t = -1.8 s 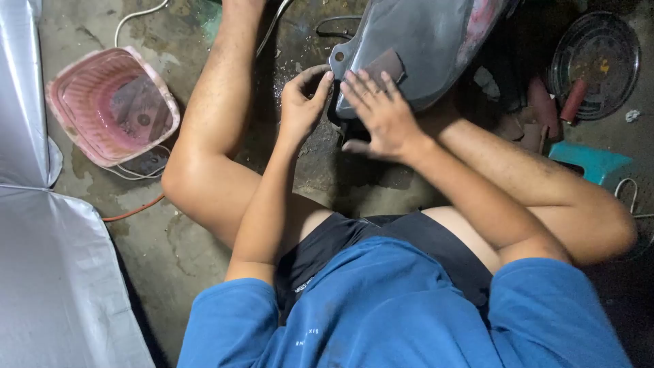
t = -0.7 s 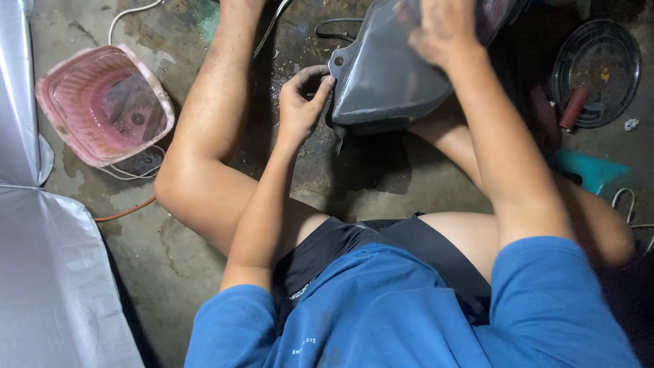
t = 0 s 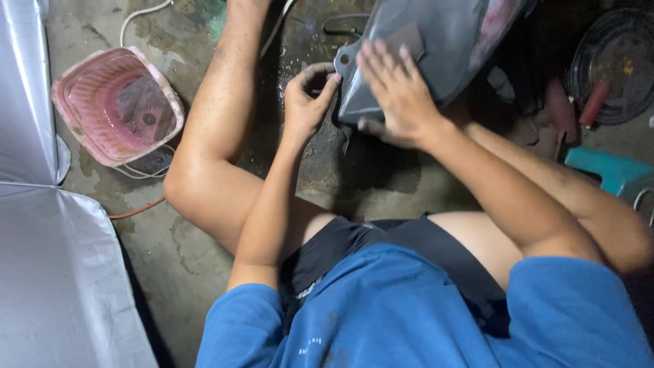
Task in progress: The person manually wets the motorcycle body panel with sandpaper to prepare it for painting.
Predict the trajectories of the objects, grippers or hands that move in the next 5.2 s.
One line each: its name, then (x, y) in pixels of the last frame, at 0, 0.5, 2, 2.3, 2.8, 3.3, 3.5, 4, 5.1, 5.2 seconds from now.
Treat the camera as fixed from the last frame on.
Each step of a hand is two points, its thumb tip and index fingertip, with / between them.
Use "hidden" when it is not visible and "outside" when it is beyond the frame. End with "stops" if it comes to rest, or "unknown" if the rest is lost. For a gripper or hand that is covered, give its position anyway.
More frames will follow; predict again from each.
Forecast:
small reddish-brown sandpaper piece: (401, 46) (465, 23) (403, 45) (393, 66) (423, 16) (409, 28) (393, 79) (393, 67) (437, 18) (419, 40)
left hand: (337, 78)/(335, 69) (336, 78)/(334, 69) (316, 72)/(311, 47) (320, 76)/(316, 51) (318, 82)/(315, 59) (316, 75)/(311, 51) (319, 75)/(314, 52) stops
right hand: (389, 71)/(383, 31) (380, 76)/(408, 19) (347, 80)/(371, 18) (337, 95)/(370, 32) (344, 54)/(382, 4) (338, 69)/(374, 11) (334, 122)/(361, 64) (332, 105)/(360, 49) (357, 56)/(392, 8) (345, 77)/(381, 27)

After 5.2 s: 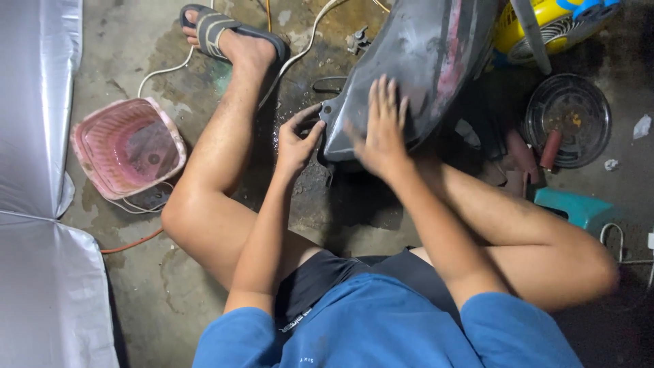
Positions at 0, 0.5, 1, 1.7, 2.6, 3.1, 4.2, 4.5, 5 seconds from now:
small reddish-brown sandpaper piece: (405, 100) (389, 131) (387, 129) (399, 99) (403, 95) (397, 97) (387, 128) (409, 82) (407, 86)
right hand: (345, 127)/(374, 90) (330, 153)/(361, 111) (331, 153)/(359, 107) (333, 129)/(363, 89) (341, 124)/(369, 84) (333, 129)/(361, 87) (330, 155)/(355, 111) (342, 114)/(370, 75) (341, 117)/(369, 79)

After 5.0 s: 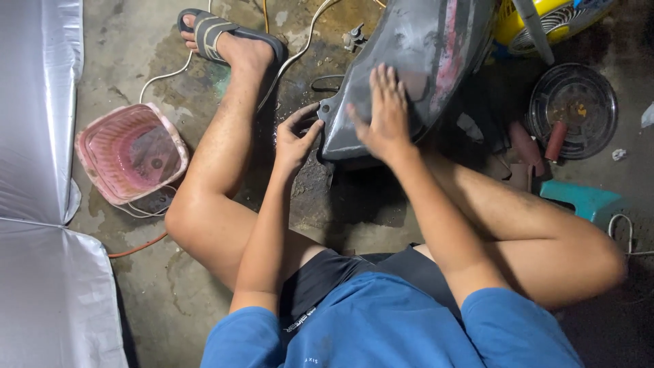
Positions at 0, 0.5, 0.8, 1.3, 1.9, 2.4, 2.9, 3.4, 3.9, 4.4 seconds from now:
small reddish-brown sandpaper piece: (409, 84) (396, 104) (395, 109) (393, 117) (391, 127) (385, 132) (385, 132) (382, 136) (388, 130) (385, 126)
right hand: (342, 117)/(370, 78) (340, 132)/(364, 90) unknown

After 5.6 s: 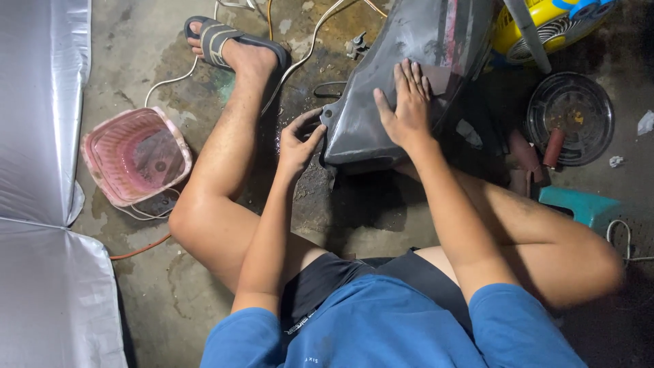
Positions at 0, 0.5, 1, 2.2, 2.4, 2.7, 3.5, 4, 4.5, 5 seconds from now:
small reddish-brown sandpaper piece: (432, 80) (421, 87) (414, 95) (423, 88) (403, 103) (429, 79) (422, 81) (394, 97) (381, 103) (423, 75)
right hand: (367, 103)/(390, 72) (354, 117)/(378, 81) (352, 121)/(374, 87) (363, 115)/(379, 80) (349, 127)/(367, 93) (361, 109)/(382, 75) (357, 116)/(375, 78) (343, 134)/(364, 90) (341, 143)/(354, 94) (352, 116)/(369, 75)

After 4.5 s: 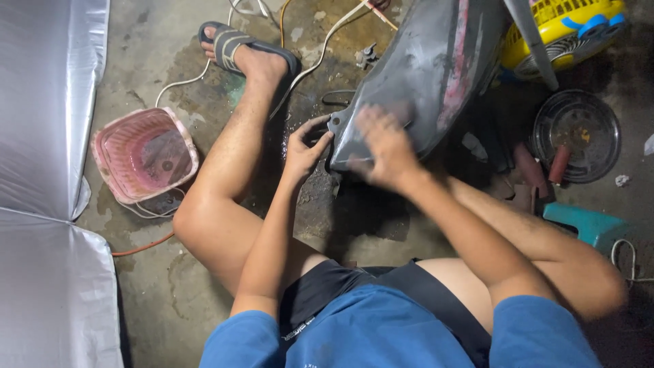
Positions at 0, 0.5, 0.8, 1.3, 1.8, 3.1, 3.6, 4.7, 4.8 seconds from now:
small reddish-brown sandpaper piece: (392, 114) (435, 90) (422, 97) (414, 102) (382, 126) (406, 105) (406, 108) (444, 87) (396, 116)
right hand: (352, 152)/(367, 105) (364, 126)/(382, 88) (360, 134)/(376, 91) (357, 136)/(379, 97) (345, 156)/(358, 113) (355, 143)/(375, 97) (362, 150)/(373, 105) (373, 128)/(386, 91) (358, 149)/(369, 109)

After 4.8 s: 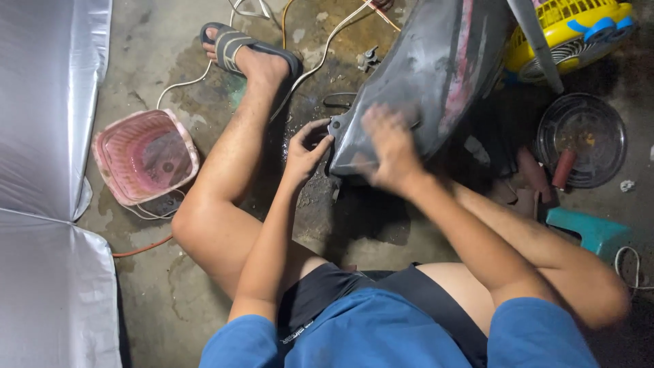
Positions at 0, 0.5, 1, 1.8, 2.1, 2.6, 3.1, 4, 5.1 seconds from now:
small reddish-brown sandpaper piece: (399, 118) (414, 106) (419, 104) (383, 130) (391, 121) (408, 110) (412, 107) (418, 99) (387, 121)
left hand: (332, 140)/(328, 122) (330, 140)/(326, 123) (332, 138)/(328, 120) (330, 138)/(326, 121) (330, 139)/(326, 121) (329, 140)/(326, 123) (330, 140)/(326, 122) (326, 141)/(323, 122) (388, 165)/(382, 120)
right hand: (360, 150)/(371, 110) (366, 142)/(377, 101) (365, 141)/(379, 103) (350, 167)/(360, 118) (353, 157)/(364, 114) (362, 145)/(374, 104) (359, 145)/(377, 104) (365, 140)/(376, 96) (405, 102)/(396, 83)

